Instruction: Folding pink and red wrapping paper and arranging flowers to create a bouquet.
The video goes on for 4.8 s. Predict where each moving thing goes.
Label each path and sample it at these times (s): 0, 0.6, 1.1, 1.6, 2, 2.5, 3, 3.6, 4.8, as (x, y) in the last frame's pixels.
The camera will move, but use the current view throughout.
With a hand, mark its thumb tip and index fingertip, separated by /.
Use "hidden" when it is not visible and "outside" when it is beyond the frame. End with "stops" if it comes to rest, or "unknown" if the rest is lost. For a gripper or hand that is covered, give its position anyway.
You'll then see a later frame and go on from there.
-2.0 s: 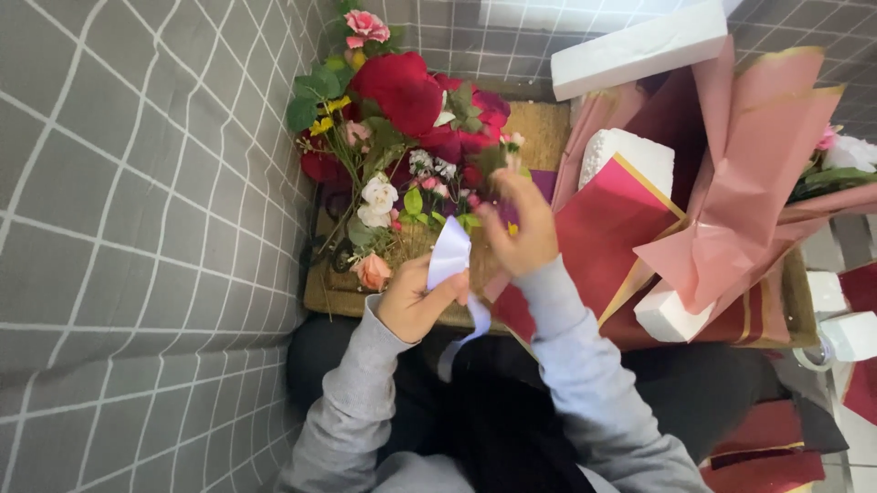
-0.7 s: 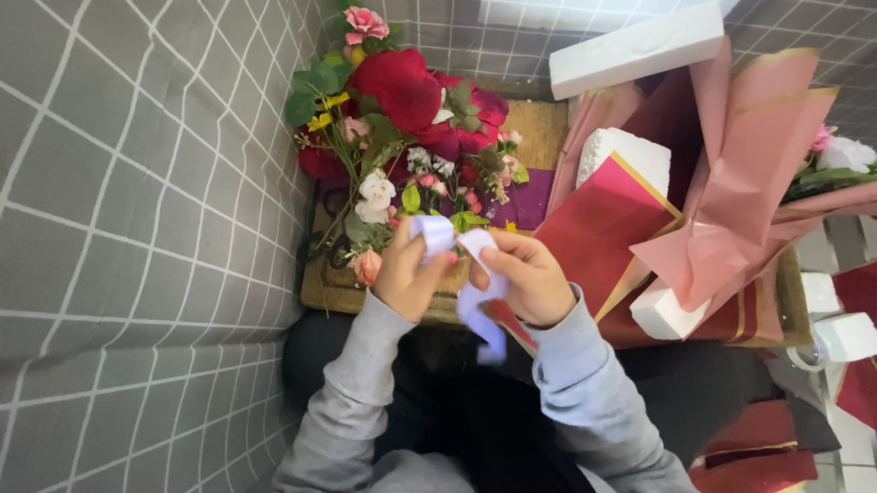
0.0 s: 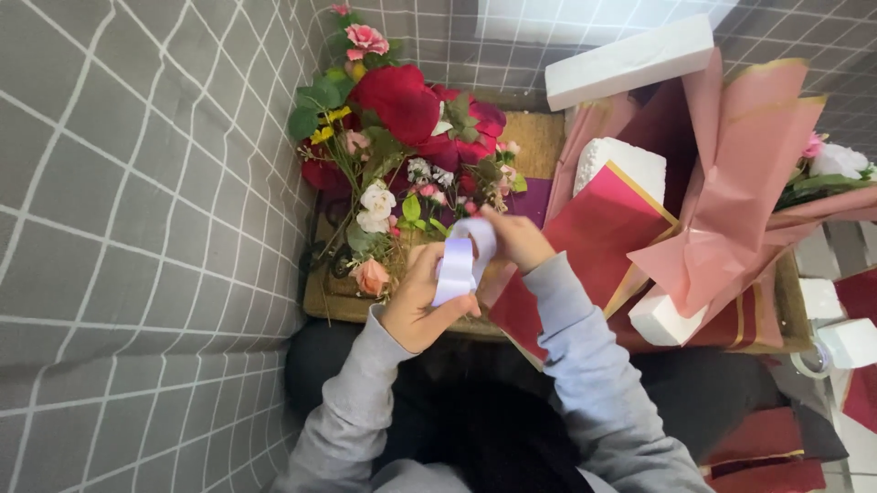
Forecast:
lavender satin ribbon: (459, 260) (466, 276) (452, 246) (459, 250) (466, 264) (457, 259) (462, 255) (450, 244) (483, 258)
left hand: (473, 304)/(478, 314) (496, 303)/(474, 268) (472, 250)/(473, 236) (478, 284)/(451, 278) (466, 286)/(470, 304) (479, 270)/(458, 286) (488, 272)/(498, 266) (460, 239)/(465, 228) (494, 261)/(482, 292)
right hand: (477, 209)/(473, 223) (468, 263)/(461, 239) (455, 300)/(462, 305) (467, 244)/(463, 242) (522, 182)/(477, 194) (470, 268)/(442, 235) (463, 264)/(454, 232) (471, 280)/(467, 253) (496, 249)/(487, 245)

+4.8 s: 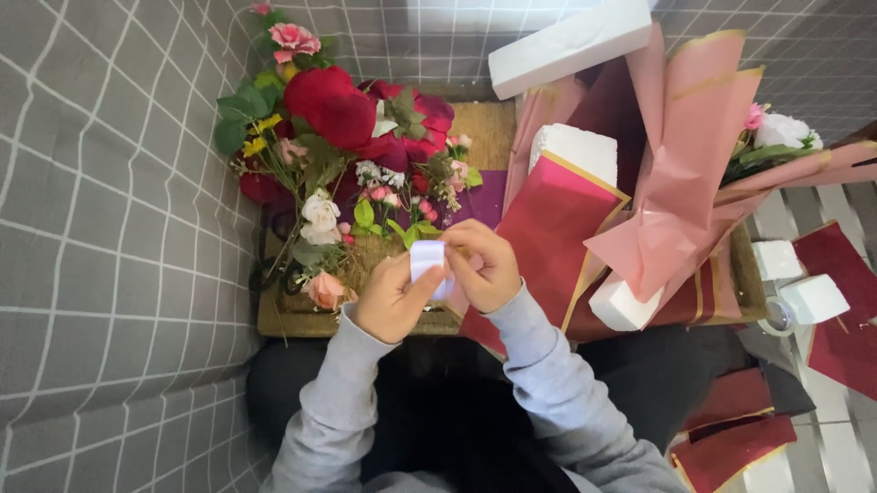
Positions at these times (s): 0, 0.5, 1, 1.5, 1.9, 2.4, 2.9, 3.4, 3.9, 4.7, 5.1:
lavender satin ribbon: (429, 263) (418, 255) (426, 242) (442, 264) (458, 227) (500, 137) (498, 171) (489, 166) stops
short white foam block: (574, 153) (574, 153) (574, 153) (574, 153) (574, 153) (574, 153) (572, 142) (560, 165) (527, 59) (465, 53) (460, 26)
left hand: (440, 265)/(433, 298) (429, 253)/(453, 244) (409, 256)/(436, 242) (445, 258)/(425, 286) (440, 230)/(433, 219) (487, 170)/(497, 106) (499, 214)/(508, 158) (458, 154)/(446, 121) (449, 153)/(427, 133) (428, 146)/(407, 145) (432, 122)/(412, 122)
right hand: (446, 250)/(436, 246) (448, 258)/(442, 238) (462, 257)/(446, 231) (444, 264)/(434, 242) (461, 224)/(459, 215) (483, 160)/(498, 115) (573, 136)/(607, 108) (563, 159)/(611, 137) (546, 72)/(583, 36) (483, 69)/(491, 27) (485, 40)/(487, 16)

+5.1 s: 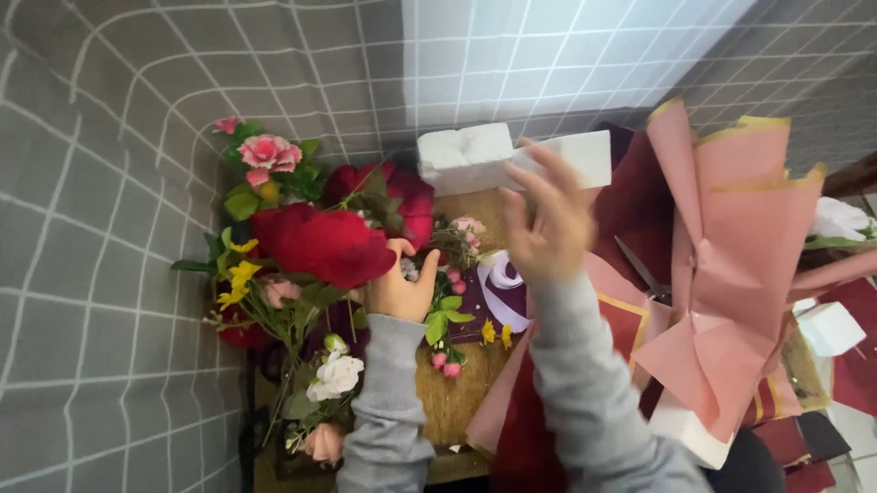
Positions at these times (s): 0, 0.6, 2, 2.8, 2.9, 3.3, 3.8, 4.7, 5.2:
long white foam block: (575, 159) (550, 111) (535, 239) (540, 198) (540, 164) (513, 122) (514, 135) stops
bouquet wrapped in pink paper: (733, 267) (733, 267) (733, 267) (733, 267) (733, 267) (733, 267) (733, 267) (733, 267) (757, 289)
left hand: (437, 252)/(413, 254) (445, 261)/(425, 258) (550, 356)/(522, 300) (557, 238)/(581, 173) (540, 206)/(579, 142) (508, 190)/(511, 102) (478, 220)/(479, 152) (570, 424)/(563, 396) (701, 372)/(666, 322)
right hand: (503, 186)/(507, 165) (511, 156)/(576, 126) (693, 420)/(730, 382) (536, 311)/(552, 270) (523, 288)/(534, 251) (489, 229)/(501, 192) (484, 225)/(493, 204) (739, 405)/(782, 377) (710, 354)/(788, 345)

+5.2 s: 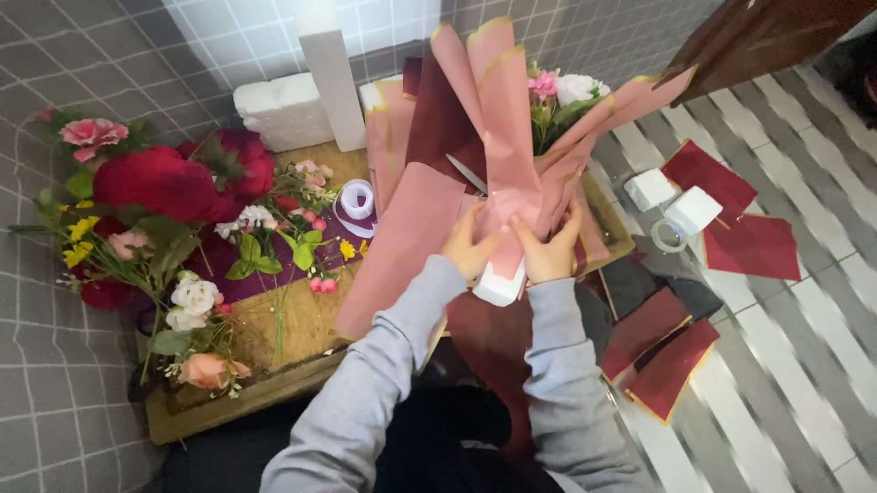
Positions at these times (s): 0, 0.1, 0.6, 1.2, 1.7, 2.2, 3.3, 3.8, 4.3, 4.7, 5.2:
red gold-edged paper sheet: (491, 356) (491, 356) (491, 356) (491, 356) (491, 356) (489, 331) (367, 354) (335, 372) stops
bouquet wrapped in pink paper: (528, 151) (529, 149) (505, 122) (290, 149) (331, 135) (278, 130) (414, 87) (401, 125) (335, 181) (330, 164) (309, 77)
left hand: (508, 230)/(487, 204) (528, 240)/(496, 206) (501, 270)/(461, 205) (377, 345)/(299, 304) (326, 353)/(304, 359) (448, 371)/(442, 339) (339, 301)/(335, 302) (314, 295)/(227, 273) (286, 309)/(208, 254) (228, 319)/(191, 236) (297, 308)/(163, 240)
right hand: (507, 212)/(571, 191) (502, 220)/(564, 195) (483, 231)/(563, 192) (336, 316)/(358, 244) (372, 251)/(367, 223) (321, 286)/(328, 223) (407, 240)/(423, 193) (393, 234)/(404, 231) (374, 243)/(383, 222) (365, 237)/(360, 205) (352, 252)/(357, 242)

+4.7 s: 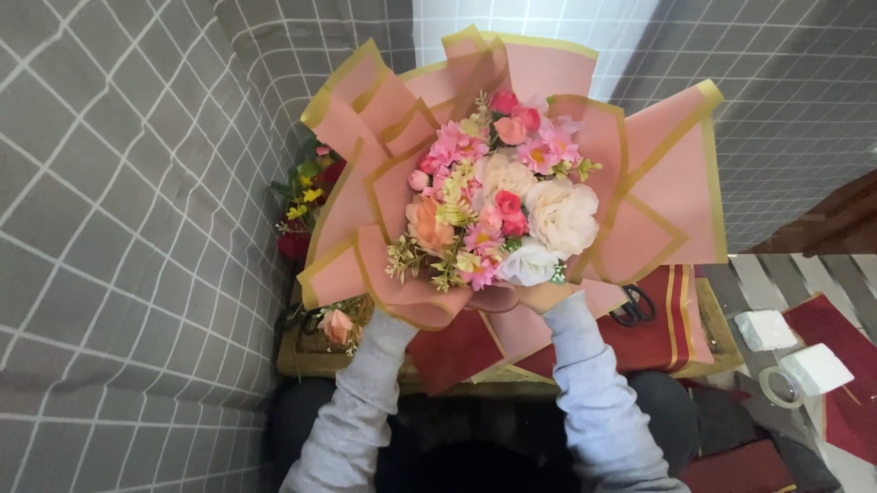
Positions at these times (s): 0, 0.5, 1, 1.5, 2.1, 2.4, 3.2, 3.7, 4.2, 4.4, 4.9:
pink gold-edged paper sheet: (523, 329) (523, 329) (523, 329) (523, 329) (594, 285) (689, 293) (586, 258) (465, 212) (446, 207) (446, 207) (442, 198)
bouquet wrapped in pink paper: (503, 192) (525, 126) (451, 174) (419, 210) (516, 214) (563, 219) (647, 211) (637, 216) stops
left hand: (430, 261)/(418, 202) (464, 278)/(401, 199) (443, 296)/(382, 222) (434, 307)/(378, 246) (499, 321)/(468, 246) (553, 301)/(525, 236) (504, 271)/(514, 261) (450, 253)/(429, 214) (424, 223)/(420, 205) (415, 223)/(415, 209) (412, 217)/(414, 209)
right hand: (502, 259)/(507, 232) (502, 260)/(508, 254) (463, 252)/(481, 225) (509, 276)/(502, 252) (558, 318)/(554, 313) (674, 333)/(671, 333) (606, 332)/(585, 328) (507, 241)/(535, 209) (475, 210)/(482, 206) (483, 210)/(486, 211) (474, 207)/(477, 192)

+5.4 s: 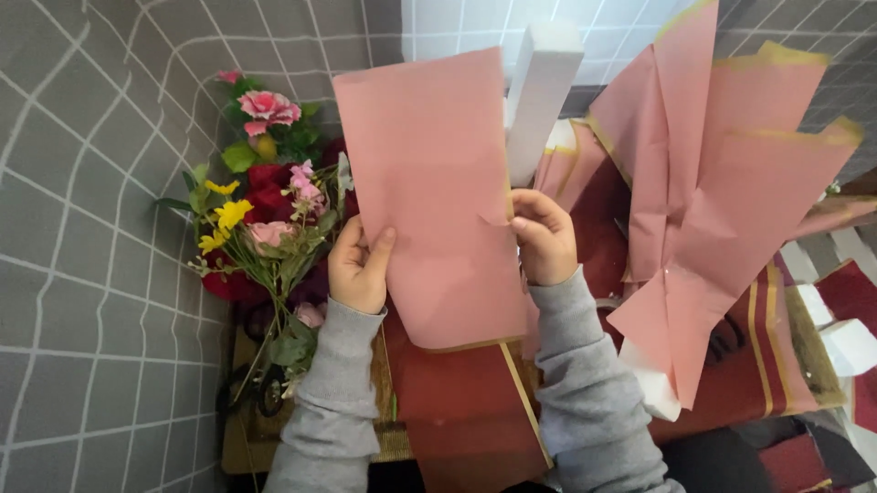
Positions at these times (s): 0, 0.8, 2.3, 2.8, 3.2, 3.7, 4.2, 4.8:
pink gold-edged paper sheet: (438, 203) (444, 205) (455, 261) (468, 264) (463, 272) (464, 283) stops
left hand: (389, 230)/(393, 217) (400, 244)/(373, 208) (391, 245)/(376, 214) (412, 259)/(404, 217) (410, 265)/(406, 222) (426, 269)/(412, 218) (417, 262)/(401, 209) (421, 267)/(417, 221)
right hand: (509, 223)/(504, 198) (502, 213)/(507, 203) (503, 215)/(542, 184) (505, 220)/(533, 169) (511, 223)/(531, 174) (508, 230)/(532, 170) (524, 211)/(567, 163) (521, 215)/(543, 168)

